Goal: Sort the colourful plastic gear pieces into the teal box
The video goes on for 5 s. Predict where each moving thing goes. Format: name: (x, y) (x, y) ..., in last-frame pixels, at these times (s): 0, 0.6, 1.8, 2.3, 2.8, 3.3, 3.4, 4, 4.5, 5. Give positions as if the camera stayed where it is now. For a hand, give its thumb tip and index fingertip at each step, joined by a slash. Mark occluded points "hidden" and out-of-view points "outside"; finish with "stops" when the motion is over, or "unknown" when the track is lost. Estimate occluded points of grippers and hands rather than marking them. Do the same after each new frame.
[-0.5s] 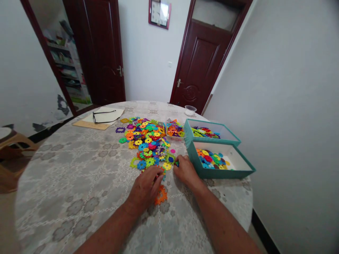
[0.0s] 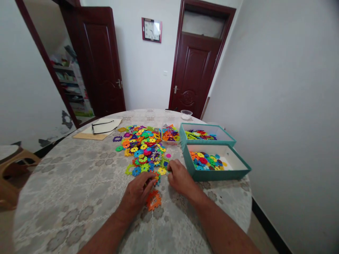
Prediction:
orange square frame piece: (154, 200) (154, 200) (154, 200) (154, 200) (154, 200) (154, 200) (154, 200) (154, 200) (154, 200) (148, 186)
blue and green round gears: (169, 168) (161, 178) hidden hidden hidden hidden hidden hidden hidden hidden
second orange frame piece: hidden hidden hidden hidden (165, 174) (165, 184) (165, 183) (167, 183) (169, 178) (168, 175)
left hand: (155, 180)/(156, 179) (155, 179)/(158, 180) (153, 187)/(153, 177) (154, 187)/(154, 185) (146, 180)/(148, 177) (155, 191)/(156, 186) (156, 192)/(157, 184) (155, 189)/(154, 179) (152, 191)/(155, 180) (147, 178)/(143, 168)
right hand: (173, 176)/(168, 172) (160, 186)/(157, 178) (202, 153)/(201, 148) (165, 181)/(158, 178) (169, 174)/(169, 177) (166, 182)/(167, 187) (166, 182)/(167, 186) (169, 180)/(170, 184) (170, 178)/(170, 182) (168, 173)/(166, 177)

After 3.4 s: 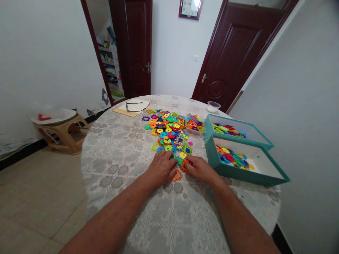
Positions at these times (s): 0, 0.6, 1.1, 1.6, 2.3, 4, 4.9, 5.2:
orange square frame piece: (177, 176) (177, 176) (177, 176) (174, 162) (178, 165) hidden hidden hidden
second orange frame piece: (184, 165) (186, 165) (189, 161) (189, 159) (180, 164) hidden hidden hidden
grey square frame piece: hidden hidden hidden hidden hidden hidden (178, 143) (183, 155)
left hand: (176, 170)/(178, 163) (176, 168)/(175, 159) (173, 168)/(177, 160) (171, 156)/(168, 147) (172, 157)/(170, 150) (165, 164)/(161, 160) (163, 161)/(165, 158) (161, 163)/(165, 160)
right hand: (187, 164)/(187, 168) (189, 164)/(189, 167) (191, 162)/(190, 165) (190, 157)/(188, 160) (179, 162)/(178, 165) unknown

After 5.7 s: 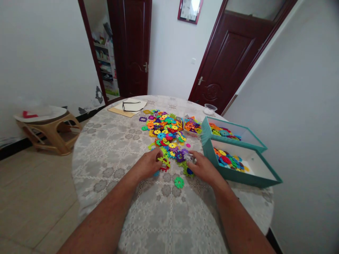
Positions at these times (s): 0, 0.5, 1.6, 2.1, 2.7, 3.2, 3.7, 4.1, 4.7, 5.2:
grey square frame piece: (190, 158) (189, 162) (176, 164) (166, 155) (166, 156) (169, 164) (169, 162) (169, 158) (174, 161) hidden
dark purple frame piece: (180, 156) (180, 156) hidden (179, 158) (190, 151) (180, 159) (172, 157) (172, 156) (175, 163) (221, 130)
lime green frame pieces: (164, 162) (162, 155) (173, 164) (167, 154) (166, 154) (173, 168) (173, 167) (174, 165) (178, 160) (222, 129)
left hand: (159, 163)/(162, 160) (165, 160)/(164, 158) (176, 161)/(175, 160) (167, 153)/(166, 148) (169, 157)/(167, 149) (177, 164)/(176, 157) (175, 156)/(175, 155) (175, 164)/(174, 151) (175, 173)/(175, 151) (160, 148)/(160, 145)
right hand: (188, 163)/(187, 152) (189, 170)/(186, 159) (174, 171)/(174, 152) (180, 165)/(181, 155) (189, 157)/(192, 158) (179, 161)/(176, 159) (179, 166)/(173, 152) (180, 159)/(175, 150) (176, 170)/(172, 160) (220, 133)/(219, 130)

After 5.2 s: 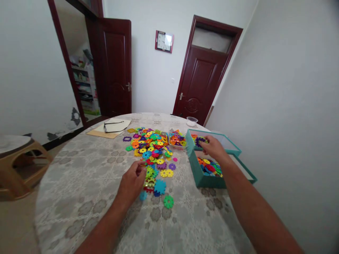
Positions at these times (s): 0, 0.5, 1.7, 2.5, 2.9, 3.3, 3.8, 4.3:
light blue solid square piece: (159, 187) (159, 187) (161, 177) (173, 175) (172, 177) (175, 176) (177, 172) (170, 175)
red square frame piece: (149, 188) (149, 188) (149, 188) (149, 188) (163, 191) (165, 201) (162, 206) (155, 178)
left hand: (146, 169)/(147, 165) (144, 174)/(146, 168) (152, 198)/(153, 193) (161, 191)/(159, 178) (163, 201)/(164, 185) (164, 209)/(164, 190) (158, 213)/(161, 198) (158, 188)/(161, 172)
right hand: (201, 144)/(200, 142) (185, 157)/(182, 154) (165, 178)/(161, 174) (175, 178)/(172, 171) (170, 180)/(170, 172) (175, 181)/(174, 175) (176, 178)/(176, 172) (167, 185)/(163, 174)

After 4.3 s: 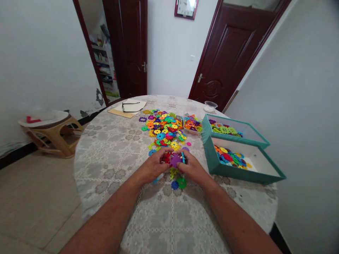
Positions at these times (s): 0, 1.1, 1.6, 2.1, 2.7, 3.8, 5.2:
light blue solid square piece: (183, 157) (223, 125) hidden hidden hidden hidden hidden
red square frame piece: (167, 157) (220, 125) hidden hidden hidden hidden hidden
purple solid toothed piece: (175, 160) (221, 125) hidden hidden hidden hidden hidden
yellow solid toothed piece: hidden hidden hidden hidden (186, 155) (184, 154) (222, 129)
left hand: (170, 167)/(173, 153) (155, 147)/(156, 144) (161, 163)/(163, 153) (160, 166)/(167, 155) (162, 168)/(168, 159) (169, 171)/(174, 164) (152, 161)/(155, 149)
right hand: (179, 165)/(175, 155) (219, 131)/(223, 118) (183, 147)/(181, 142) (179, 156)/(178, 148) (189, 152)/(185, 156) (185, 155)/(184, 155) (195, 146)/(192, 143)

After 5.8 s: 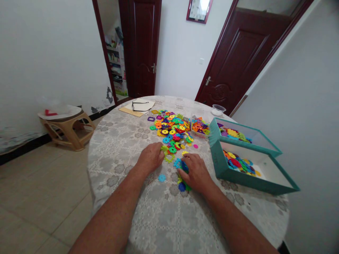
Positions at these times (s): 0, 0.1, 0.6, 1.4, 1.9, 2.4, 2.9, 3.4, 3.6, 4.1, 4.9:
lime green solid toothed piece: (164, 150) (164, 148) (170, 155) (178, 156) (191, 155) (191, 155) (189, 155) (185, 159) (181, 162) (221, 141) hidden
light blue square frame piece: (178, 164) (178, 164) (182, 163) (183, 158) (197, 155) (196, 156) (195, 156) (190, 159) (185, 160) (226, 139) hidden
left hand: (162, 152)/(163, 151) (162, 151)/(164, 149) (167, 152)/(169, 150) (179, 159)/(177, 155) (169, 160)/(171, 158) (166, 162)/(167, 157) (171, 157)/(171, 158) (172, 148)/(171, 154) (180, 155)/(177, 160) (163, 158)/(166, 153) (160, 163)/(166, 157)
right hand: (180, 169)/(180, 161) (178, 169)/(180, 162) (182, 166)/(185, 161) (183, 163)/(187, 154) (192, 157)/(194, 158) (192, 159)/(193, 158) (192, 158)/(193, 158) (187, 163)/(186, 160) (184, 166)/(183, 158) (224, 143)/(222, 134) (203, 167)/(199, 161)

